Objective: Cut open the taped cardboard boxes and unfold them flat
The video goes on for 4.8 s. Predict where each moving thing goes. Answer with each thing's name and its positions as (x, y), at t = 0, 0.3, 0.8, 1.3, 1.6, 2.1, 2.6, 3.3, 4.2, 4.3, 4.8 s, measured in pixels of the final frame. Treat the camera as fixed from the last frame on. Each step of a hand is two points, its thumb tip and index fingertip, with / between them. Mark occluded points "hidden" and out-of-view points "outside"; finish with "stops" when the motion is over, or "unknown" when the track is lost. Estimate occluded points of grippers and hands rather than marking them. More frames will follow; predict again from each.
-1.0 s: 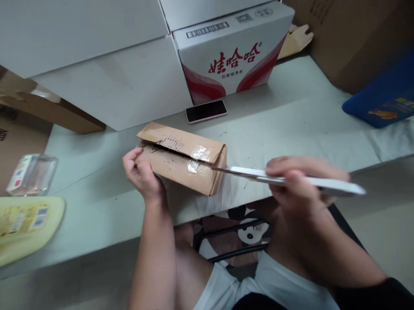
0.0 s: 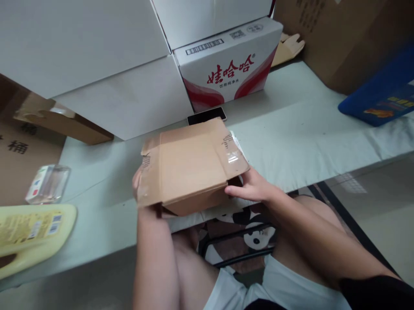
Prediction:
small taped brown cardboard box: (192, 168) (192, 147) (197, 160) (183, 165) (171, 153) (250, 139) (352, 3) hidden hidden hidden hidden
small taped brown cardboard box: (74, 126) (74, 126) (74, 126) (74, 126) (74, 126) (74, 126) (74, 126) (74, 126) (158, 183) (169, 186) (199, 170)
left hand: (145, 164)/(155, 165) (137, 168)/(165, 160) (162, 167)/(162, 168) (135, 165)/(156, 160) (122, 166)/(141, 161) (126, 169)/(133, 167) (134, 166)/(140, 165) (86, 197)/(92, 199) unknown
right hand: (222, 190)/(217, 158) (217, 177)/(226, 165) (233, 157)/(233, 162) (237, 154)/(235, 154) (231, 160)/(233, 162) (292, 165)/(292, 163) (340, 62)/(335, 70) (171, 153)/(167, 153) (137, 202)/(144, 192) (177, 200)/(182, 201) (223, 169)/(227, 144)

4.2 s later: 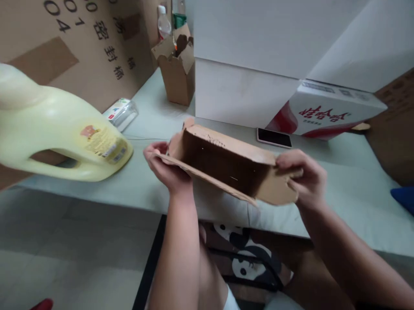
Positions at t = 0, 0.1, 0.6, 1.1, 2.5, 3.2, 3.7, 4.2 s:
white utility knife: (306, 179) (306, 179) (306, 179) (306, 179) (306, 179) (297, 176) (400, 169) outside
small taped brown cardboard box: (223, 165) (239, 173) (287, 171) (285, 171) (282, 172) (268, 173) stops
right hand: (277, 174)/(282, 169) (298, 191)/(299, 194) (314, 186)/(341, 169) (337, 188)/(322, 169) (321, 184)/(310, 180) (299, 186)/(297, 171) (374, 187)/(381, 172) (400, 229)/(374, 221)

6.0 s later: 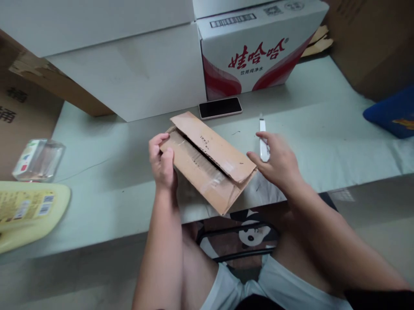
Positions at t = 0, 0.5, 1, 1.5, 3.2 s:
white utility knife: (263, 140) (255, 145) stops
small taped brown cardboard box: (208, 162) (207, 156) (205, 150) (212, 142) (193, 146)
right hand: (248, 152)/(253, 137) (233, 174)/(226, 167) (236, 169)/(240, 137) (242, 169)/(237, 150) (258, 145)/(254, 136)

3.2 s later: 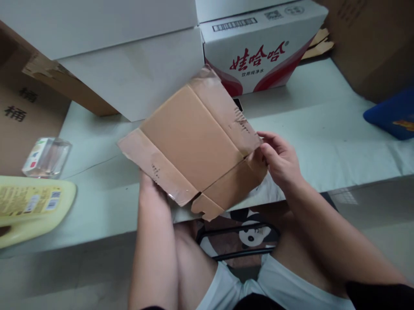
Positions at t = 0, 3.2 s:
right hand: (258, 144)/(254, 135) (262, 100)/(263, 97)

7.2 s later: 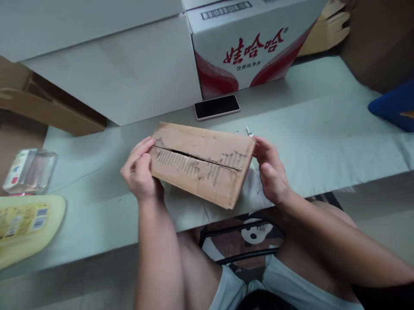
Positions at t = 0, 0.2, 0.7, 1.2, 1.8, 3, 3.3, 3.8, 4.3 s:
white utility knife: (250, 133) (250, 133) (250, 133) (250, 133) (250, 133) (303, 186) (288, 210) (273, 211) (289, 212)
small taped brown cardboard box: (202, 164) (196, 143) (231, 130) (221, 158) (202, 179) (192, 184) (196, 183) (199, 183) (207, 183)
left hand: (146, 157)/(152, 143) (131, 156)/(135, 144) (190, 152)/(206, 167) (168, 149)/(168, 148) (158, 166)/(165, 152) (153, 157)/(158, 159) (150, 156)/(155, 164) (151, 154)/(155, 164) (154, 153)/(157, 165)

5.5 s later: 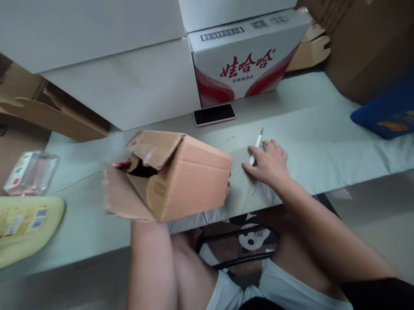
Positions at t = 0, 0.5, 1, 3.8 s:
small taped brown cardboard box: hidden (170, 193) (197, 166) (217, 182)
right hand: (245, 162)/(250, 150) (225, 221)/(203, 179) (225, 199)/(220, 168) (247, 153)/(249, 131)

